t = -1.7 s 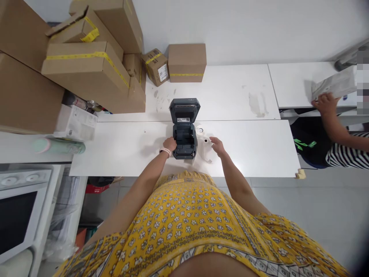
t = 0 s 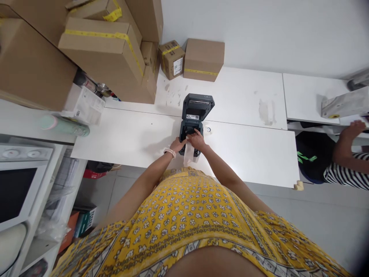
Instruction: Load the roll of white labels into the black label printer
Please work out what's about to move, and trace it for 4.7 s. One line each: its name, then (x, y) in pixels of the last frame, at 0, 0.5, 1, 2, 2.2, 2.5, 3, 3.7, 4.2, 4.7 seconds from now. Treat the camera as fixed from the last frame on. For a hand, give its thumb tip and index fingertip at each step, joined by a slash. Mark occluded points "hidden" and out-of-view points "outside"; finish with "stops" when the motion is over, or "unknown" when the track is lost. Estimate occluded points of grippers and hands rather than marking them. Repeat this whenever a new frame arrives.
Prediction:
left hand: (187, 140)/(182, 141) (188, 148)/(183, 146) unknown
right hand: (189, 139)/(187, 137) (201, 125)/(197, 120) (212, 105)/(202, 102) (195, 147)/(196, 136) (195, 147)/(194, 137) (195, 146)/(194, 137) (196, 147)/(195, 137) (190, 142)/(202, 131) (202, 139)/(205, 132) (211, 106)/(217, 95)

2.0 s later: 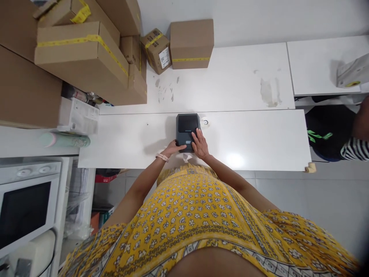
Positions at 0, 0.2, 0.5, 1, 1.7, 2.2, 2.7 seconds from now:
left hand: (187, 146)/(184, 141) (187, 146)/(184, 140) (188, 152)/(185, 149) (191, 157)/(191, 159) (178, 152)/(176, 152) (174, 132)/(180, 133) (181, 135)/(178, 135)
right hand: (193, 143)/(192, 133) (193, 143)/(191, 133) (193, 143)/(191, 134) (193, 143)/(191, 134) (187, 139)/(198, 126) (197, 135)/(201, 126) (201, 100)/(207, 85)

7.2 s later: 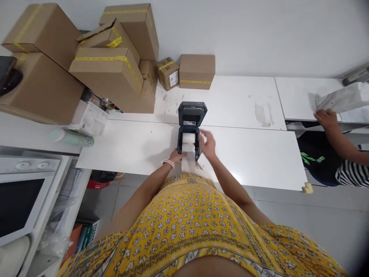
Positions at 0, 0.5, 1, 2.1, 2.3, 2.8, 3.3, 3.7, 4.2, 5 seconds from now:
left hand: (187, 153)/(182, 151) (188, 158)/(183, 155) (171, 150)/(169, 146) (177, 155)/(176, 155) (186, 166)/(186, 167) (189, 166)/(185, 168) (175, 162)/(173, 162) (172, 145)/(176, 146) (174, 142)/(180, 146) (181, 144)/(178, 148)
right hand: (200, 137)/(198, 130) (203, 128)/(197, 122) (195, 159)/(192, 150) (197, 157)/(194, 149) (197, 155)/(194, 146) (195, 153)/(194, 145) (189, 149)/(198, 137) (201, 149)/(205, 144) (203, 149)/(199, 144) (195, 129)/(194, 126)

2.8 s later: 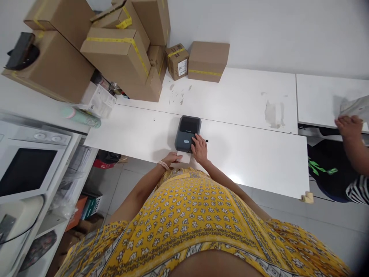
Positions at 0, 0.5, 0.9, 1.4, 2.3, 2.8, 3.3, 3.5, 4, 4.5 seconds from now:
large wide white label roll: hidden hidden hidden hidden (189, 130) (187, 129) (212, 125) (212, 119) (207, 125) (206, 126)
left hand: (185, 156)/(181, 158) (172, 151)/(171, 151) (171, 134)/(175, 136) (172, 131)/(179, 136) (180, 134)/(178, 138) (180, 135)/(180, 135) (183, 133)/(181, 134) (182, 133)/(180, 135) stops
right hand: (192, 145)/(193, 137) (187, 140)/(198, 129) (199, 141)/(205, 137) (200, 140)/(197, 136) (196, 121)/(196, 118) (187, 136)/(186, 125) (211, 132)/(214, 120) (207, 125)/(214, 116) (207, 134)/(212, 125) (206, 140)/(206, 140)

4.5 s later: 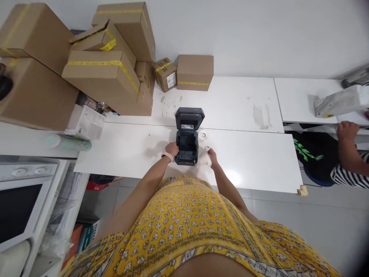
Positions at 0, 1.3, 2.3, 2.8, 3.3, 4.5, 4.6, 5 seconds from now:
small narrow white label roll: (208, 150) (186, 148) (185, 148) (186, 149) (186, 149) (184, 152) hidden hidden
left hand: (178, 146)/(176, 147) (186, 159)/(178, 154) (189, 167)/(188, 170) (191, 170)/(187, 172) (190, 171)/(186, 173) (179, 170)/(178, 170) (170, 160)/(171, 161) (185, 151)/(177, 143)
right hand: (205, 151)/(204, 150) (187, 149)/(183, 144) (189, 147)/(184, 144) (189, 147)/(183, 143) (190, 149)/(183, 145) (195, 134)/(189, 134) (191, 150)/(188, 145) (189, 162)/(187, 152)

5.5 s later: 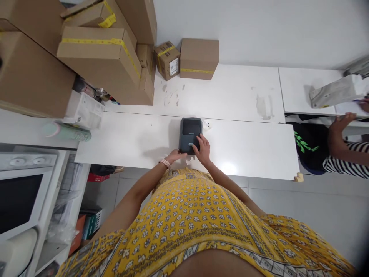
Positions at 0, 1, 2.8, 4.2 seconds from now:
left hand: (190, 153)/(186, 153) (179, 150)/(179, 151) (182, 137)/(180, 137) (181, 137)/(180, 138)
right hand: (194, 145)/(197, 136) (198, 143)/(204, 136) (202, 154)/(200, 149) (210, 125)/(209, 120)

